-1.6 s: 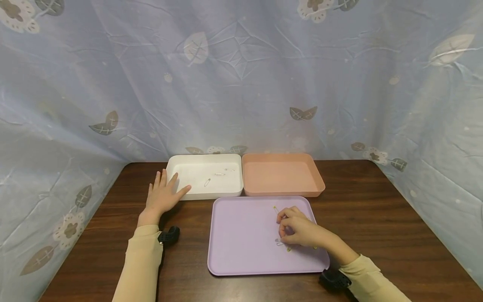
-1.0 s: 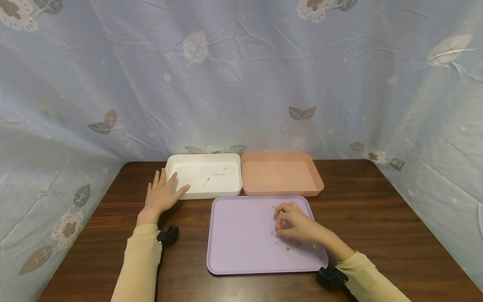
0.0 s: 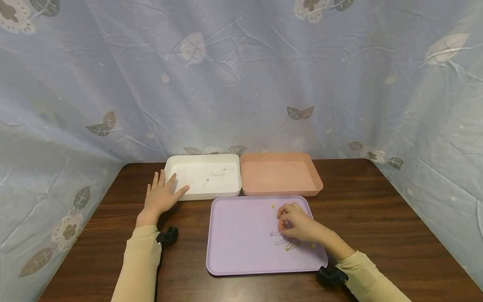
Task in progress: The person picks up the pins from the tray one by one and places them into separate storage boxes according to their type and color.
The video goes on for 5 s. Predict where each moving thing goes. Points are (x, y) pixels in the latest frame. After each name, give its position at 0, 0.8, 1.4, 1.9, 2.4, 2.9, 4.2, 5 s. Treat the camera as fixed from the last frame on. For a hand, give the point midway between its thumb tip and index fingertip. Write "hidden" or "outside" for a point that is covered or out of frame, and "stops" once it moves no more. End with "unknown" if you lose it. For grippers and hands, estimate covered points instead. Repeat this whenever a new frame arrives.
silver safety pin: (275, 234) (274, 227) (258, 207) (239, 186) (222, 179) (212, 172) stops
right hand: (280, 232) (281, 226) (264, 210) (245, 195) (229, 181) (218, 173) (207, 165) (225, 169)

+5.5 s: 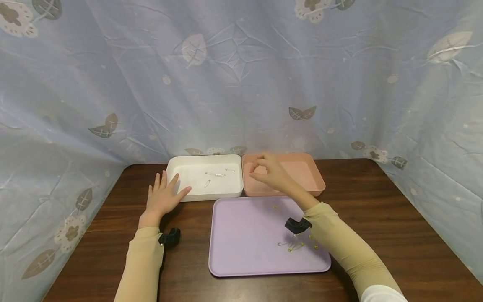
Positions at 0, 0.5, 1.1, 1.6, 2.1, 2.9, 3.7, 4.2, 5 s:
silver safety pin: (294, 237) (294, 237) (294, 237) (294, 237) (293, 235) (292, 234) (279, 221) (266, 209) (235, 189)
right hand: (251, 174) (267, 184) (285, 206) (294, 229) (295, 234) (292, 228) (280, 218) (267, 207) (238, 188)

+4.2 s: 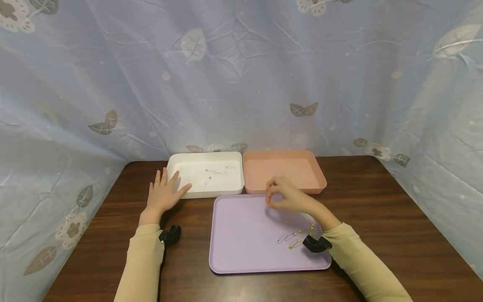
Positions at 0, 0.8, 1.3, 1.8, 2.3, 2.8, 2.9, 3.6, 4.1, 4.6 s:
silver safety pin: (266, 207) (235, 187) (215, 177) (203, 174) (198, 174) stops
right hand: (267, 205) (239, 186) (219, 176) (206, 170) (199, 168) (201, 167) (201, 167) (224, 169) (254, 176) (276, 190)

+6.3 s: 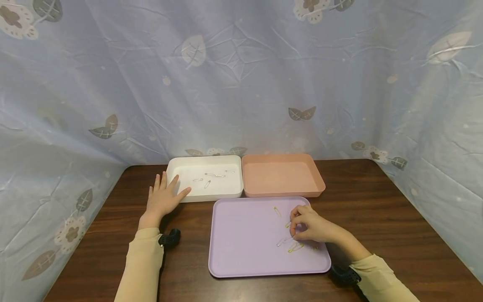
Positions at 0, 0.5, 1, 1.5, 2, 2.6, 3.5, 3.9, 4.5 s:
silver safety pin: (288, 239) (287, 238) (287, 236) (282, 231) (267, 222) (251, 205) (229, 184) (226, 181) (222, 181)
right hand: (293, 237) (293, 236) (291, 232) (285, 228) (269, 219) (253, 202) (230, 178) (227, 176) (222, 176)

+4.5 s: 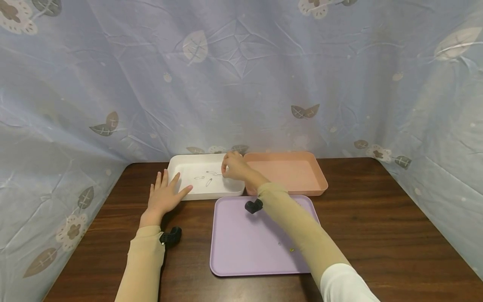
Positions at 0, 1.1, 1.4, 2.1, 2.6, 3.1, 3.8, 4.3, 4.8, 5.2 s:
silver safety pin: (281, 241) (281, 241) (281, 241) (281, 241) (281, 241) (281, 241) (282, 240) (282, 241) (280, 238) (276, 231)
right hand: (224, 175) (234, 179) (246, 184) (266, 200) (275, 218) (283, 232) (286, 238) (288, 238) (286, 235) (281, 228)

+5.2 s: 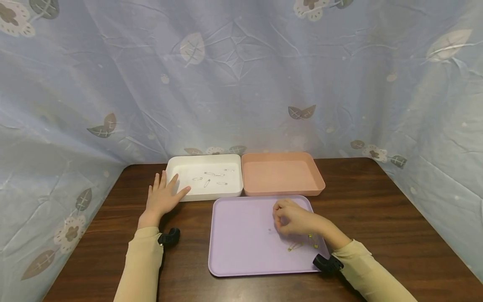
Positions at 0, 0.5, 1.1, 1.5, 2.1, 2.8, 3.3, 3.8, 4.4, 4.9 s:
silver safety pin: (274, 231) (259, 217) (243, 195) (235, 184) (212, 177) (193, 177) (189, 174) (189, 168) stops
right hand: (279, 227) (266, 215) (250, 194) (241, 182) (217, 174) (199, 177) (195, 174) (195, 167) (195, 166) (208, 171)

